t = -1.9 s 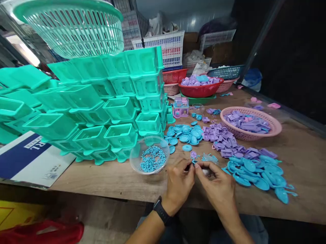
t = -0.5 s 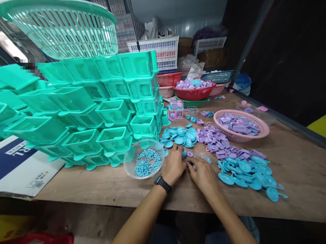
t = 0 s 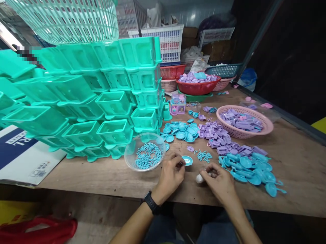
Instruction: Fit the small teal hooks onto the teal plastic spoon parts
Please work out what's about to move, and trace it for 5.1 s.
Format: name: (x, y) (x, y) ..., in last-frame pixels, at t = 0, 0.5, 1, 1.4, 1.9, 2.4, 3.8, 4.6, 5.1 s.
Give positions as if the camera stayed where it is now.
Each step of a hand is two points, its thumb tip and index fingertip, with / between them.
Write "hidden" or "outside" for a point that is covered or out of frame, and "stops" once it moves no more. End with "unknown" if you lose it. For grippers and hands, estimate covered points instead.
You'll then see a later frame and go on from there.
teal plastic spoon part: (187, 161) (188, 167) (188, 167) (190, 167) (192, 168) (193, 169) (192, 168) (219, 168) hidden
left hand: (181, 167)/(187, 167) (192, 167)/(187, 161) (188, 165)/(187, 163) (189, 165)/(189, 164) (191, 166)/(193, 167) (188, 166)/(192, 168) (188, 167)/(193, 170) (187, 145)/(189, 141) (183, 144)/(184, 142)
right hand: (201, 169)/(205, 173) (193, 166)/(192, 163) (200, 165)/(195, 158) (199, 165)/(196, 163) (197, 166)/(194, 165) (196, 167)/(196, 165) (195, 169)/(192, 169) (221, 161)/(218, 161) (192, 160)/(189, 160)

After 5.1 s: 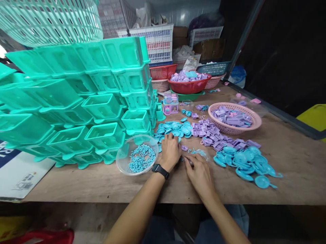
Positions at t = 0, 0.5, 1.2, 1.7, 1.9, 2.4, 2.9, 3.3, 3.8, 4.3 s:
teal plastic spoon part: hidden (184, 146) (182, 162) (184, 165) (186, 165) (187, 166) (188, 167) (190, 167) (219, 167) (216, 169)
left hand: (177, 143)/(178, 142) (179, 147)/(184, 145) (182, 160)/(180, 159) (185, 162)/(188, 161) (184, 162)/(187, 163) (184, 167)/(191, 167) (184, 165)/(189, 165) (185, 162)/(185, 157) (178, 171)/(184, 165) (178, 159)/(179, 150)
right hand: (187, 160)/(183, 159) (192, 169)/(189, 167) (195, 169)/(192, 169) (191, 164)/(193, 167) (190, 165)/(191, 168) (188, 165)/(191, 166) (191, 165)/(190, 167) (193, 163)/(192, 168) (211, 160)/(208, 160) (185, 167)/(185, 168)

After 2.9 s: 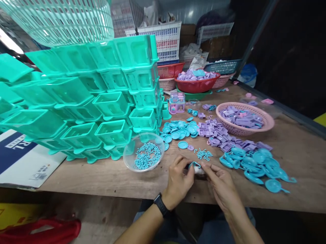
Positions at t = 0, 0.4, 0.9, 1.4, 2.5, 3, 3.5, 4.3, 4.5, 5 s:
teal plastic spoon part: (195, 166) (197, 166) (227, 168) (224, 169) (224, 169) (224, 169) (224, 169) hidden hidden hidden
teal plastic spoon part: hidden hidden (179, 157) (183, 157) (187, 165) (187, 165) (187, 166) (225, 165) hidden hidden
teal plastic spoon part: (183, 144) (183, 144) (183, 144) (183, 144) (183, 144) (183, 144) (183, 144) (184, 146) (184, 146) (187, 166)
left hand: (191, 164)/(196, 165) (191, 161)/(192, 156) (183, 170)/(191, 164) (184, 158)/(185, 149) (186, 164)/(189, 163) (185, 164)/(189, 163) (184, 166)/(189, 164) (183, 149)/(188, 141) (179, 149)/(185, 146) (185, 164)/(187, 166)
right hand: (198, 165)/(197, 166) (200, 162)/(198, 168) (219, 161)/(215, 161) (191, 167)/(191, 167) (192, 165)/(191, 168) (193, 165)/(191, 168) (193, 165)/(192, 169) (230, 164)/(231, 168) (222, 158)/(220, 158) (204, 166)/(203, 168)

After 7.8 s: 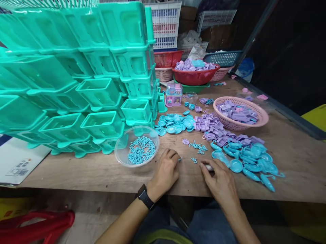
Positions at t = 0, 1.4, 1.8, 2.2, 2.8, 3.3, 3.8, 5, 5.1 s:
teal plastic spoon part: (179, 159) (182, 160) (182, 161) (193, 160) (208, 159) hidden hidden hidden hidden
teal plastic spoon part: hidden hidden hidden hidden hidden hidden (186, 145) (190, 155) (190, 155)
left hand: (175, 162)/(182, 163) (180, 159)/(183, 157) (179, 160)/(184, 158) (177, 165)/(186, 163) (166, 157)/(171, 151) (170, 153)/(178, 143) (176, 151)/(181, 143) (172, 162)/(180, 160) (175, 162)/(181, 159)
right hand: (201, 163)/(199, 163) (186, 161)/(184, 161) (185, 161)/(184, 162) (184, 160)/(183, 163) (209, 159)/(206, 156) (193, 159)/(189, 157) (203, 162)/(197, 159) (193, 164)/(189, 162) (191, 165)/(188, 162)

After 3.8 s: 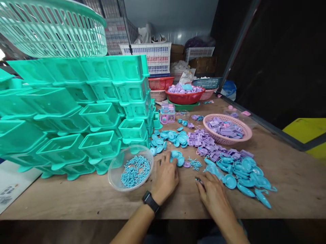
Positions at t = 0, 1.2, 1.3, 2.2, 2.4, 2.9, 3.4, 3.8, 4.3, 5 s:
teal plastic spoon part: hidden hidden hidden (178, 178) (177, 177) (178, 179) (195, 190) (207, 178) hidden hidden
teal plastic spoon part: hidden (171, 171) (171, 171) (171, 171) (171, 171) (171, 171) (171, 171) hidden hidden (180, 172)
teal plastic spoon part: (180, 161) (183, 171) stops
left hand: (171, 167)/(176, 159) (167, 180)/(176, 177) (170, 180)/(176, 176) (179, 176)/(179, 172) (178, 178)/(181, 178) (176, 178)/(181, 177) (190, 195)/(190, 190) (179, 169)/(182, 164) (177, 175)/(183, 173) (173, 170)/(177, 167)
right hand: (199, 179)/(193, 175) (188, 181)/(185, 179) (187, 182)/(183, 180) (185, 181)/(180, 179) (183, 180)/(180, 180) (183, 179)/(181, 181) (196, 183)/(196, 188) (207, 170)/(205, 169) (199, 163)/(196, 163) (184, 175)/(186, 170)

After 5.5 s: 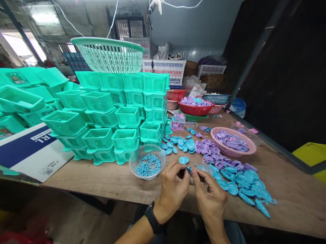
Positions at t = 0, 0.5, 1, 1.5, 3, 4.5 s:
teal plastic spoon part: (190, 171) (201, 173) (209, 175) hidden hidden hidden
left hand: (186, 170)/(190, 171) (185, 172)/(190, 178) (175, 178)/(179, 169) (176, 172)/(182, 173) (183, 171)/(183, 172) (181, 182)/(185, 181)
right hand: (193, 173)/(191, 171) (190, 173)/(186, 176) (216, 182)/(215, 182) (202, 170)/(199, 168) (191, 176)/(189, 175) (195, 166)/(193, 166)

